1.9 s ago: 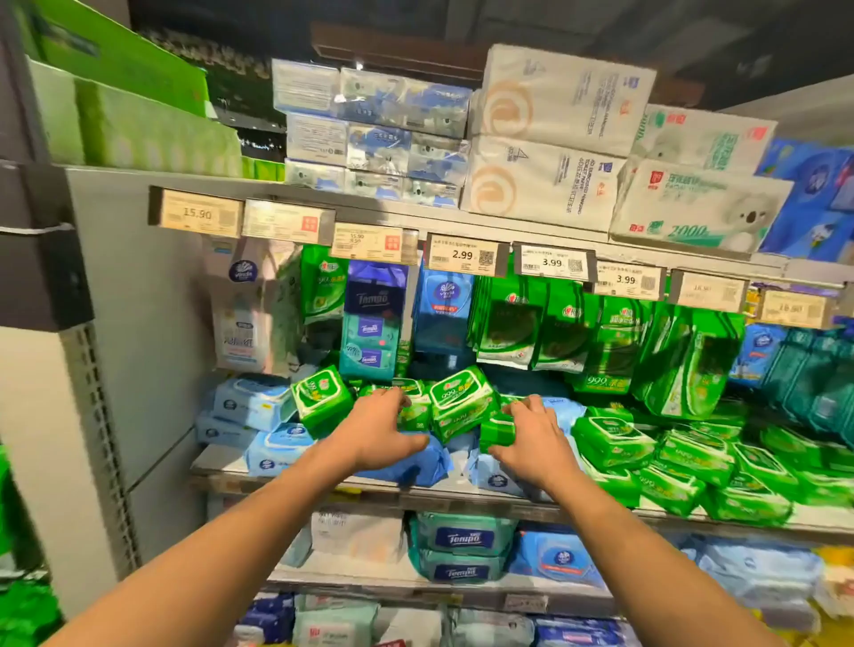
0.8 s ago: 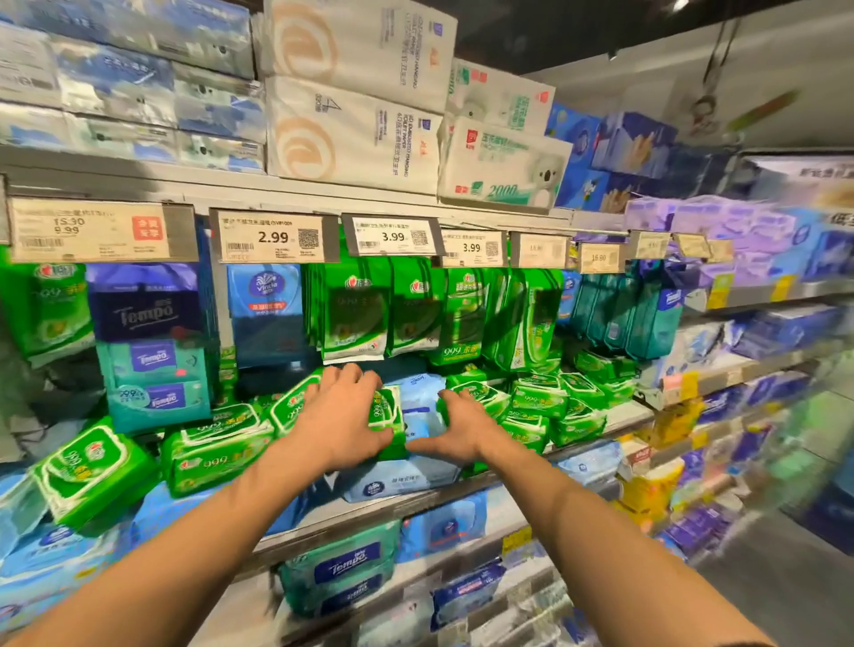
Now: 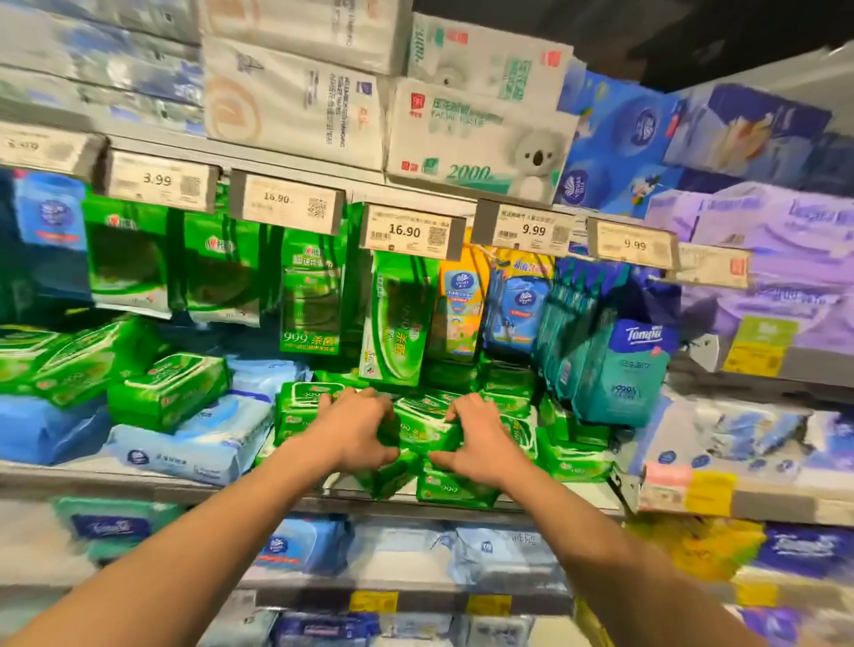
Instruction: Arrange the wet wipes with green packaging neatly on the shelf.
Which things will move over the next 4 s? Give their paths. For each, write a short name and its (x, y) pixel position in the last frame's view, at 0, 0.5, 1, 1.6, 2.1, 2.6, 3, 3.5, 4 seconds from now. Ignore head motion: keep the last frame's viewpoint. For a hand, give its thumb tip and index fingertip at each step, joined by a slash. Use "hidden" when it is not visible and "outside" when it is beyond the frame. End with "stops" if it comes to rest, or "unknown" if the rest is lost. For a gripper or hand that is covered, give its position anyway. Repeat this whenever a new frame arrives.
green wet wipes pack: (418, 426) (428, 424) (430, 423) (434, 426) stops
green wet wipes pack: (514, 438) (513, 438) (506, 439) (502, 423) (490, 417) (494, 425) (521, 415) stops
left hand: (400, 454)/(391, 420) (423, 456)/(414, 429) (438, 455)/(423, 432) (438, 446)/(427, 426) (434, 447)/(427, 426) (440, 450)/(427, 431) (460, 446)/(442, 428) (450, 451)/(437, 434) (454, 445)/(439, 428)
right hand: (427, 455)/(448, 423) (496, 445)/(525, 433) (518, 465)/(501, 424) (522, 427)/(517, 430) (492, 428)/(496, 413) (521, 452)/(495, 398) (520, 440)/(511, 401) (521, 435)/(507, 411) (495, 446)/(499, 404)

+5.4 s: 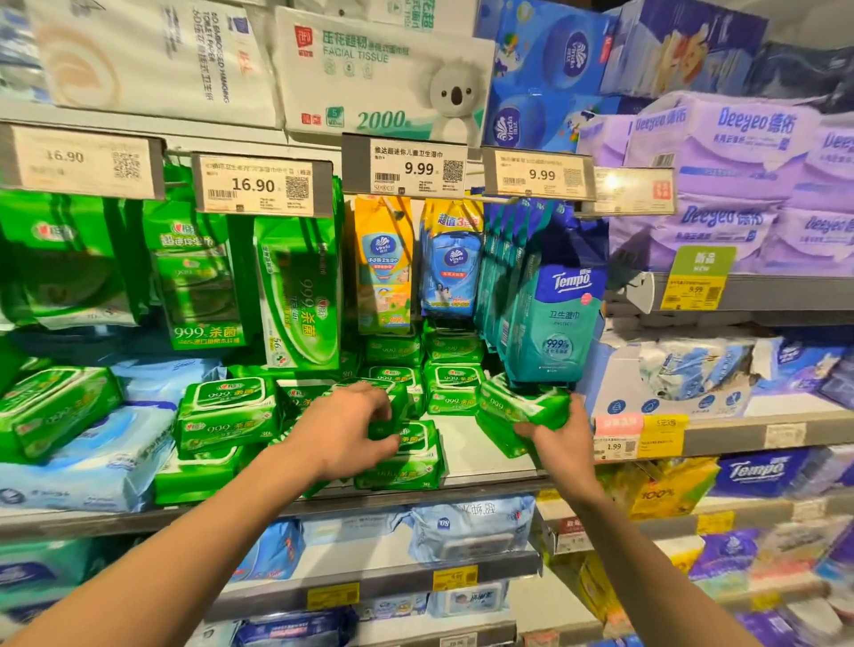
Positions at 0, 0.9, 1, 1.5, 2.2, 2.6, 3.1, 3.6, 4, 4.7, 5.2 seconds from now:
green wet wipes pack: (378, 407) (390, 401) (386, 403) (380, 408) (332, 431) (335, 430) (340, 424) stops
green wet wipes pack: (403, 458) (403, 458) (403, 458) (403, 458) (403, 458) (403, 458) (403, 458) (400, 452) (401, 448) (443, 427) (457, 368)
green wet wipes pack: (520, 408) (466, 412) (461, 407) (454, 385) (457, 379) (457, 379) (457, 379) (457, 379) (457, 379) (457, 379) hidden
green wet wipes pack: (396, 383) (396, 383) (396, 383) (396, 383) (394, 366) stops
left hand: (401, 438)/(389, 419) (407, 423)/(397, 393) (390, 429)/(384, 371) (371, 440)/(374, 386) (339, 470)/(332, 417) (339, 462)/(332, 413) (340, 460)/(333, 417) (357, 452)/(346, 391) (357, 466)/(354, 379) stops
right hand: (512, 425)/(542, 392) (449, 445)/(475, 382) (442, 435)/(474, 378) (435, 406)/(478, 369) (363, 373)/(411, 353) (363, 388)/(408, 348) (377, 373)/(405, 345) (398, 469)/(400, 408) (397, 480)/(399, 401) (391, 446)/(453, 419) (426, 384)/(466, 361)

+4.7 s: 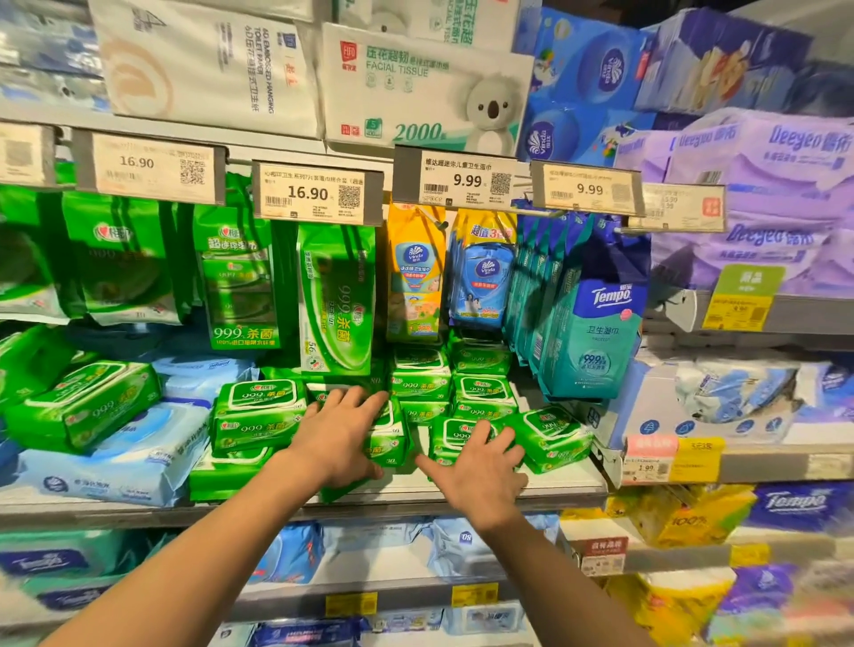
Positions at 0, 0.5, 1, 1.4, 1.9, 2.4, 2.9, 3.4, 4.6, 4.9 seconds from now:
green wet wipes pack: (470, 439) (486, 380) (506, 390) (502, 384) (483, 374) stops
right hand: (418, 455)/(481, 431) (455, 394)/(495, 373) (477, 403)/(511, 383) (474, 397)/(503, 376) (454, 389)/(472, 356) (458, 389)/(477, 351) (414, 401)/(410, 359) (424, 402)/(413, 364) (539, 464)/(560, 416) (521, 468)/(559, 441)

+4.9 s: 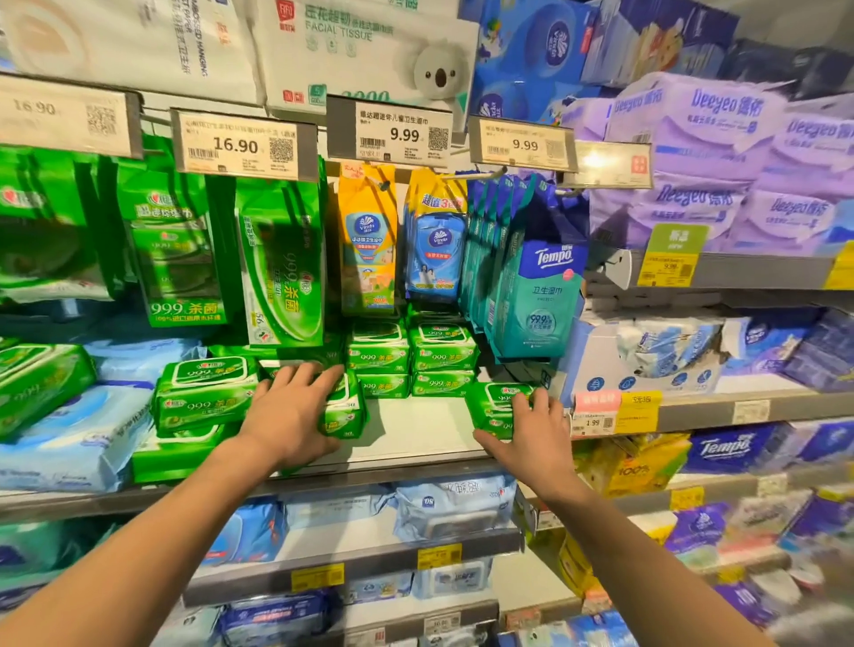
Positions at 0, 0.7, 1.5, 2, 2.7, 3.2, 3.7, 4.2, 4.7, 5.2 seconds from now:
green wet wipes pack: (328, 403) (328, 402) (304, 414) (402, 391) (511, 388) (507, 381) (510, 384) (508, 380) (516, 379) (516, 379)
green wet wipes pack: hidden hidden (270, 453) (308, 430) (301, 421) (326, 416) (348, 420) (391, 415) (375, 415) (381, 407)
left hand: (346, 441)/(342, 358) (343, 446)/(341, 360) (281, 485)/(245, 399) (331, 468)/(298, 407) (332, 449)/(339, 407) (350, 428)/(361, 421) (351, 444)/(340, 391) (389, 443)/(374, 385) (254, 424)/(246, 357) (242, 420)/(216, 355)
right hand: (478, 430)/(513, 403) (487, 418)/(510, 387) (311, 443)/(297, 378) (415, 423)/(398, 385) (523, 417)/(503, 370) (515, 408)/(497, 373) (511, 415)/(498, 380) (496, 417)/(492, 368) (366, 446)/(357, 381) (386, 438)/(358, 376)

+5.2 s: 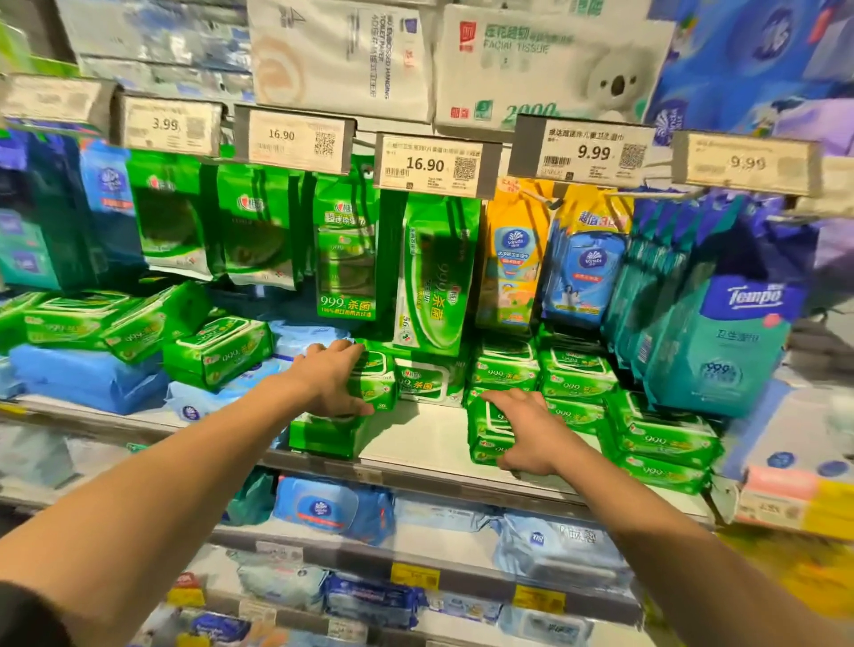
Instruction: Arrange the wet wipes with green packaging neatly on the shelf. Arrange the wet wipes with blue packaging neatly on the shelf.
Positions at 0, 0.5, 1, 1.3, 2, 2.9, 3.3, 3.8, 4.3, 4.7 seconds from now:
green wet wipes pack: (73, 317) (73, 317) (73, 317) (73, 317) (73, 317) (73, 317) (73, 317) (73, 317) (103, 321) (107, 325)
green wet wipes pack: (358, 378) (383, 385) (468, 418) (490, 422) (500, 422) stops
green wet wipes pack: (504, 428) (560, 432) (568, 433) (565, 433) (572, 432) (579, 431) (567, 437) stops
left hand: (376, 412)/(361, 348) (404, 419)/(391, 355) (484, 451)/(472, 387) (505, 454)/(496, 394) (522, 455)/(512, 400) (469, 436)/(460, 380) (281, 389)/(275, 366) (83, 357)/(90, 331) (83, 355)/(104, 291) (87, 352)/(99, 299)
right hand: (504, 461)/(483, 391) (564, 459)/(541, 393) (571, 459)/(545, 393) (568, 460)/(549, 392) (572, 455)/(550, 394) (571, 468)/(552, 399) (492, 493)/(516, 433) (242, 391)/(266, 343) (128, 360)/(140, 289) (143, 353)/(147, 294)

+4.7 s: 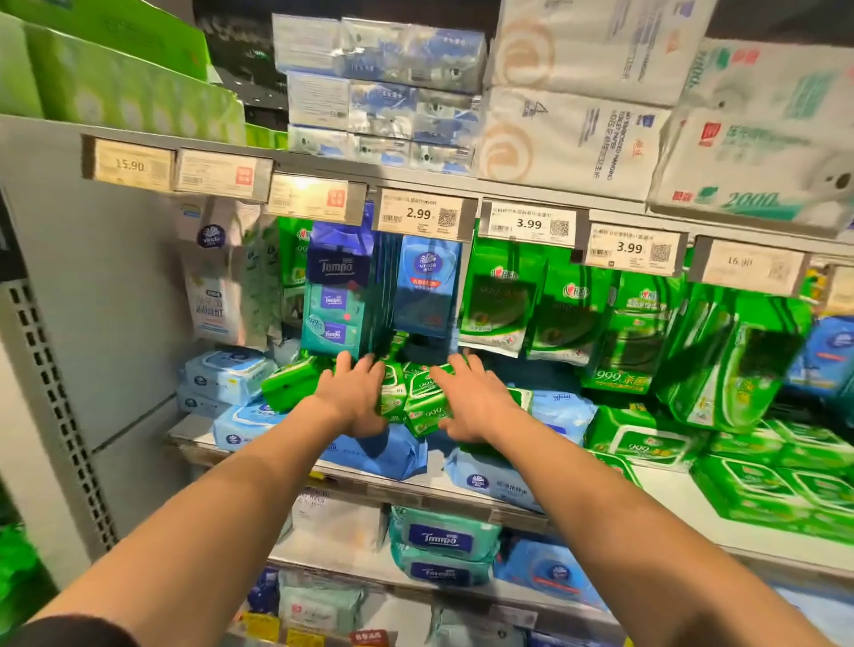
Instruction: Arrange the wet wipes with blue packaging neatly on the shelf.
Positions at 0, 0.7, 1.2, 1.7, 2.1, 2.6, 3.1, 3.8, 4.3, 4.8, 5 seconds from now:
green wet wipes pack: (380, 390) (385, 400) (430, 400) (698, 475) (759, 493) (727, 495) (733, 498) (744, 497) (766, 463) stops
green wet wipes pack: (430, 398) (451, 399) (531, 419) (819, 491) outside (837, 479) (841, 477) outside outside stops
left hand: (389, 420)/(380, 366) (400, 436)/(391, 382) (454, 440)/(443, 370) (743, 529)/(715, 440) (817, 544)/(781, 460) (779, 543)/(751, 456) (783, 543)/(755, 458) (792, 544)/(760, 461) (798, 502)/(783, 441) (813, 518)/(796, 447) (815, 526)/(823, 451)
right hand: (445, 423)/(434, 364) (461, 427)/(454, 359) (537, 450)/(539, 381) (851, 542)/(840, 463) outside outside/(831, 443) (839, 510)/(795, 469) (840, 524)/(815, 453) outside outside outside

